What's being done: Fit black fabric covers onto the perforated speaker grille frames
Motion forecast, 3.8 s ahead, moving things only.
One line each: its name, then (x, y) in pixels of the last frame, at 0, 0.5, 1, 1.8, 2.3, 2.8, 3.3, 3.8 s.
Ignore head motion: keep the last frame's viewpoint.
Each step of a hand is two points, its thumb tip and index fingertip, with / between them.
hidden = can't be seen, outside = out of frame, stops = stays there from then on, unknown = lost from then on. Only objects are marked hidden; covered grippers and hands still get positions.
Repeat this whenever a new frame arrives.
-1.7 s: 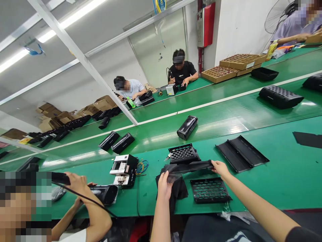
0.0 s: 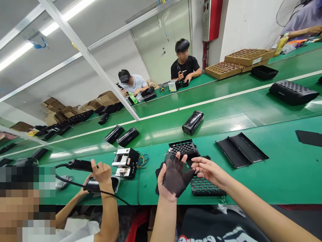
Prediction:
black perforated grille frame: (207, 186) (207, 186) (207, 186) (207, 183) (208, 183) (208, 172) (209, 168) (209, 167)
black fabric cover: (177, 175) (202, 176) (211, 182) (207, 185) (208, 186) (207, 174) (207, 170) (206, 169)
left hand: (164, 163)/(174, 161) (214, 185)/(212, 182) (199, 177)/(198, 173) (192, 182)/(191, 177) (194, 182)/(191, 178) (187, 167)/(183, 170) (183, 166)/(176, 160) (182, 167)/(177, 161)
right hand: (199, 163)/(193, 160) (205, 178)/(198, 174) (213, 169)/(213, 171) (217, 177)/(217, 175) (219, 175)/(220, 175) (220, 160)/(219, 158) (228, 151)/(225, 149) (227, 151)/(224, 149)

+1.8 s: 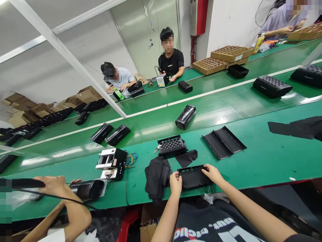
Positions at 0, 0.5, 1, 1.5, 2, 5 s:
black perforated grille frame: (194, 177) (195, 178) (194, 169) (194, 166) (194, 165) (236, 142)
black fabric cover: (194, 179) (195, 180) (193, 169) (193, 166) (192, 165) (236, 142)
left hand: (180, 178)/(179, 174) (183, 178)/(179, 174) (174, 165)/(170, 169) (169, 166)/(162, 160) (168, 167)/(163, 161) (163, 150)/(163, 150)
right hand: (204, 170)/(203, 169) (205, 169)/(206, 168) (205, 155)/(205, 153) (211, 148)/(209, 145) (211, 147)/(209, 145) unknown

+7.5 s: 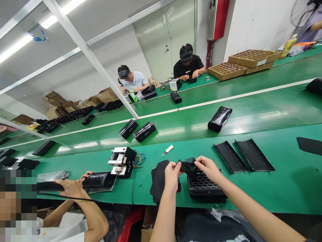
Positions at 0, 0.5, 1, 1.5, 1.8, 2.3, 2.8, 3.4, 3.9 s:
black perforated grille frame: (205, 182) (205, 182) (205, 182) (205, 182) (205, 182) (205, 182) (205, 181) (205, 170) (205, 169)
black fabric cover: (190, 165) (196, 157) stops
black fabric cover: (185, 166) (171, 171) (182, 171) (192, 169) (202, 170) (204, 182) (206, 183) (205, 171) (203, 170)
left hand: (180, 163)/(176, 168) (159, 165)/(160, 165) (166, 169)/(171, 166) (172, 165)/(178, 161) (176, 167)/(179, 162) (192, 180)/(190, 178) (192, 180)/(188, 177) (187, 172)/(182, 167) (176, 165)/(172, 160)
right hand: (195, 163)/(197, 165) (202, 154)/(203, 155) (193, 159)/(183, 169) (203, 160)/(199, 157) (215, 160)/(212, 161) (206, 171)/(208, 175) (217, 176)/(223, 173) (216, 168)/(224, 171) (225, 159)/(229, 163)

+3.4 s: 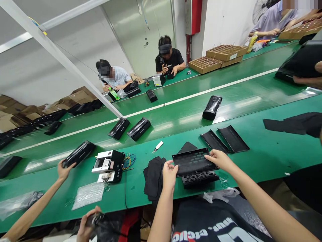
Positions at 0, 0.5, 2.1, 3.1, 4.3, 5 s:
black perforated grille frame: (195, 162) (198, 163) (213, 149) (250, 134) (294, 116) (294, 116)
black fabric cover: (187, 147) (187, 147) (187, 147) (184, 150) (187, 170) (193, 173)
black fabric cover: (195, 163) (198, 165) (213, 149) (250, 134) (294, 116) (294, 116)
left hand: (178, 166)/(173, 162) (167, 162)/(162, 157) (175, 161)/(174, 157) (179, 155)/(178, 154) (164, 163)/(170, 158) (165, 165)/(172, 157)
right hand: (204, 157)/(212, 159) (212, 148)/(215, 151) (224, 151)/(223, 151) (246, 143)/(248, 144) (195, 156)/(192, 156) (201, 155)/(198, 154)

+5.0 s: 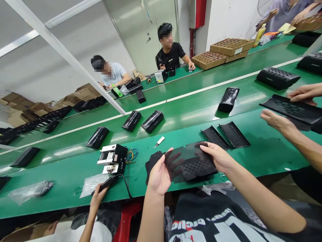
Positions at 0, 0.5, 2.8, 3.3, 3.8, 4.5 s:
black perforated grille frame: (198, 167) (198, 167) hidden (247, 137) stops
black fabric cover: (189, 161) (195, 164) hidden (247, 137) stops
right hand: (199, 147)/(196, 147) (198, 155)/(200, 158) unknown

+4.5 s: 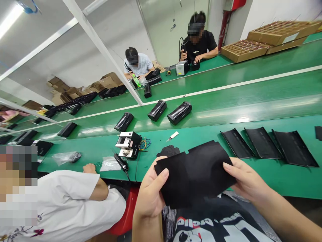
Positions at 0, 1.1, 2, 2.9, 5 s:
black fabric cover: hidden hidden (163, 168) (187, 178) (198, 146)
left hand: (168, 170)/(169, 159) (164, 174)/(157, 171) (158, 166)/(158, 167) (170, 172)/(167, 153) unknown
right hand: (220, 167)/(210, 168) (208, 148)/(208, 146) (198, 151)/(196, 150) (212, 157)/(195, 151) (203, 150)/(202, 148)

